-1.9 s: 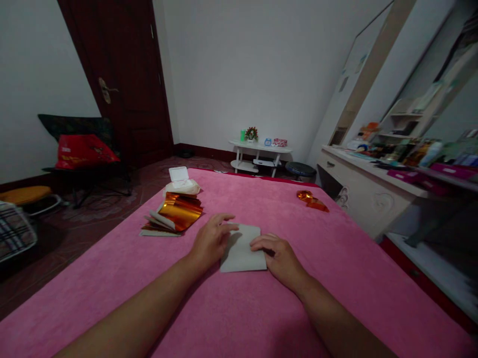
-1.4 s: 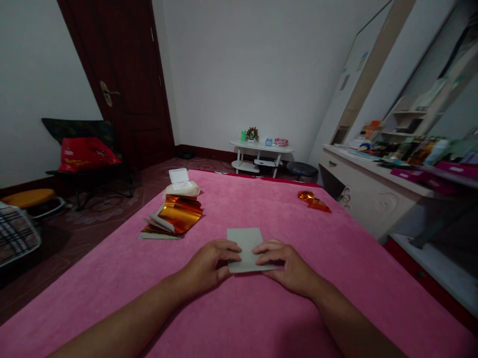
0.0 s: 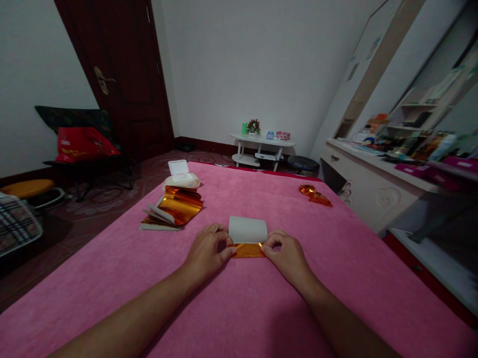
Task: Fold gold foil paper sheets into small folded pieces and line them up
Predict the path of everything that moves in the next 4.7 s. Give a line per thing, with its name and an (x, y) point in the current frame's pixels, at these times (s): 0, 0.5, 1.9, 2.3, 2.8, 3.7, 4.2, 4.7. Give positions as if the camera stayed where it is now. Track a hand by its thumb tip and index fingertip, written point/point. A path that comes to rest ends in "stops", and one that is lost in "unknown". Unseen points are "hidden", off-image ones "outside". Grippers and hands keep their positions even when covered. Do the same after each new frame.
gold foil paper sheet with gray backing: (248, 238) (248, 235) (251, 221) (250, 223) stops
left hand: (234, 250)/(231, 250) (238, 245)/(234, 247) (238, 236)/(234, 246) (237, 235)/(236, 235) (235, 231)/(232, 238) (237, 233)/(232, 240) (237, 234)/(231, 241) (235, 233)/(227, 240)
right hand: (267, 247)/(269, 254) (267, 242)/(270, 248) (266, 235)/(268, 243) (267, 234)/(266, 237) (267, 236)/(268, 239) (267, 234)/(272, 239) stops

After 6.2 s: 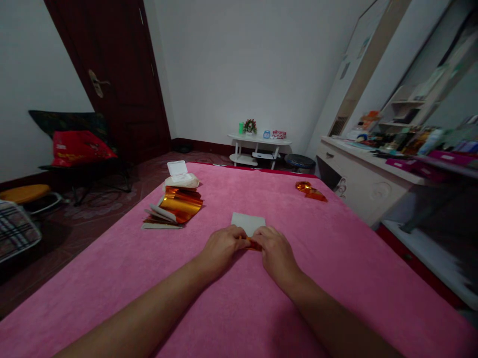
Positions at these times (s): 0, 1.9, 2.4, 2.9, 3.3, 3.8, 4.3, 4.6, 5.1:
gold foil paper sheet with gray backing: (249, 227) (252, 234) (258, 238) (257, 237) (257, 234) (257, 239) (261, 232) (261, 227) (269, 229)
left hand: (250, 248)/(256, 246) (249, 248)/(255, 250) (254, 252)/(259, 256) (255, 253)/(259, 256) (251, 259)/(253, 260) (249, 256)/(259, 255) (262, 257)/(269, 253) (267, 255)/(273, 252) (261, 259)/(277, 253)
right hand: (263, 242)/(252, 246) (388, 248)/(399, 263) unknown

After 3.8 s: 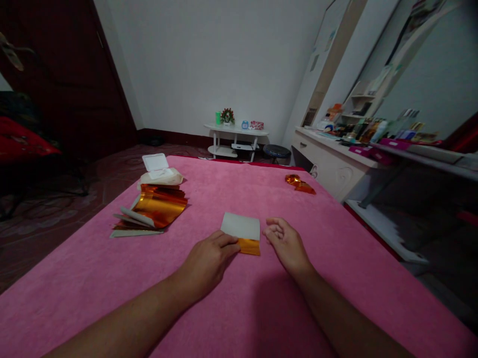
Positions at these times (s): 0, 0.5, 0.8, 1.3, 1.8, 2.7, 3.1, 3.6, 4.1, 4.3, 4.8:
gold foil paper sheet with gray backing: (242, 233) (246, 225) (245, 220) (254, 221) (252, 226) (251, 225) (250, 225) (252, 225) (252, 226) (245, 222) (251, 226)
left hand: (235, 252)/(245, 249) (248, 250)/(254, 245) (254, 248)/(259, 243) (247, 253)/(263, 244) (236, 247)/(241, 234) (243, 256)/(248, 238) (242, 254)/(241, 244) (245, 266)/(248, 237) (244, 264)/(248, 238) (243, 265)/(249, 238) (242, 252)/(246, 235)
right hand: (266, 228)/(265, 223) (262, 223)/(262, 214) (255, 235)/(256, 215) (227, 281)/(248, 231) (245, 286)/(261, 241) (240, 279)/(255, 237) (250, 274)/(262, 238) (254, 267)/(255, 235) (267, 261)/(273, 233) (249, 259)/(254, 228) (275, 248)/(272, 224)

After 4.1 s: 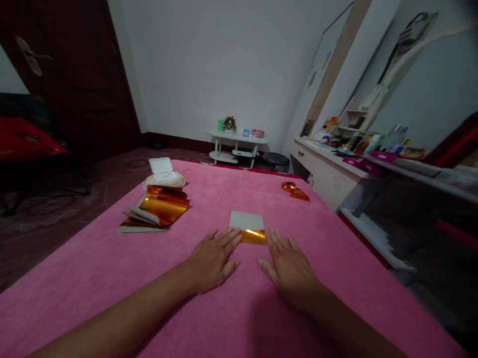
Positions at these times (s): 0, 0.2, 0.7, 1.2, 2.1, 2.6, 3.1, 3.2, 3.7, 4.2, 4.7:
gold foil paper sheet with gray backing: (247, 227) (241, 223) (247, 226) (243, 231) (232, 263) (231, 259) (232, 236) (233, 236) (239, 226) (240, 234) (239, 234)
left hand: (239, 261)/(244, 238) (238, 261)/(244, 237) (237, 250)/(241, 235) (237, 220)/(235, 223) (243, 232)/(237, 242) (237, 225)/(224, 238) (224, 212)/(217, 222) (224, 211)/(216, 222) (220, 205)/(216, 206) (231, 221)/(231, 216) (231, 232)/(234, 214)
right hand: (260, 259)/(267, 235) (243, 257)/(250, 228) (268, 248)/(266, 226) (250, 215)/(248, 218) (241, 238)/(243, 247) (245, 233)/(250, 245) (259, 218)/(257, 226) (258, 219)/(255, 227) (259, 220)/(258, 226) (254, 225)/(260, 211) (256, 230)/(251, 220)

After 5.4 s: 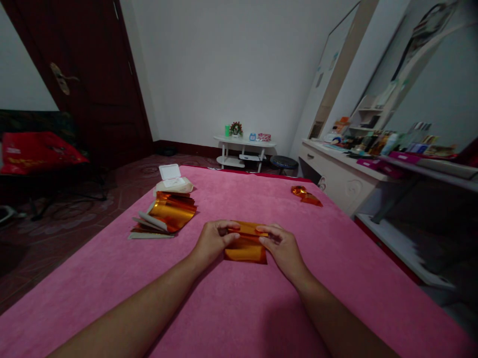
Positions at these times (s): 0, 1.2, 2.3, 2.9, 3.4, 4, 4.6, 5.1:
right hand: (261, 238)/(256, 231) (256, 241)/(255, 230) (259, 238)/(262, 225) (260, 238)/(261, 222) (264, 233)/(265, 234) (265, 232)/(266, 234) (265, 232)/(267, 234) (267, 231)/(271, 233)

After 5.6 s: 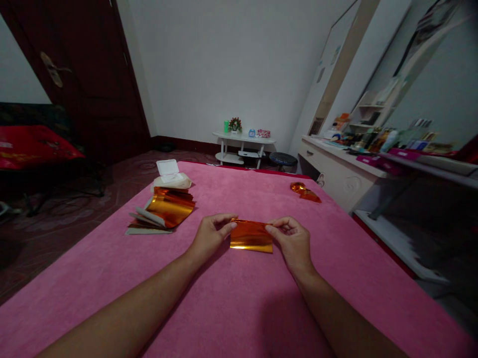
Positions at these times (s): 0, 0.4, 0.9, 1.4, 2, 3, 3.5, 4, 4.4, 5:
gold foil paper sheet with gray backing: (251, 236) (251, 236) (251, 235) (253, 232) (255, 234) (252, 245) (249, 256) (246, 250) (247, 247) (250, 253)
left hand: (238, 224)/(238, 216) (239, 224)/(237, 218) (239, 224)/(238, 221) (238, 226)/(239, 226) (242, 227)/(240, 226) (232, 230)/(233, 234) (231, 239)/(233, 241) (235, 233)/(232, 237) (235, 225)/(233, 229) (244, 239)/(237, 243)
right hand: (268, 225)/(273, 227) (268, 226)/(273, 227) (268, 226)/(274, 227) (270, 225)/(275, 227) (270, 225)/(277, 228) (264, 235)/(267, 230) (263, 244)/(262, 242) (262, 243)/(258, 243) (262, 234)/(260, 238) (262, 235)/(259, 241)

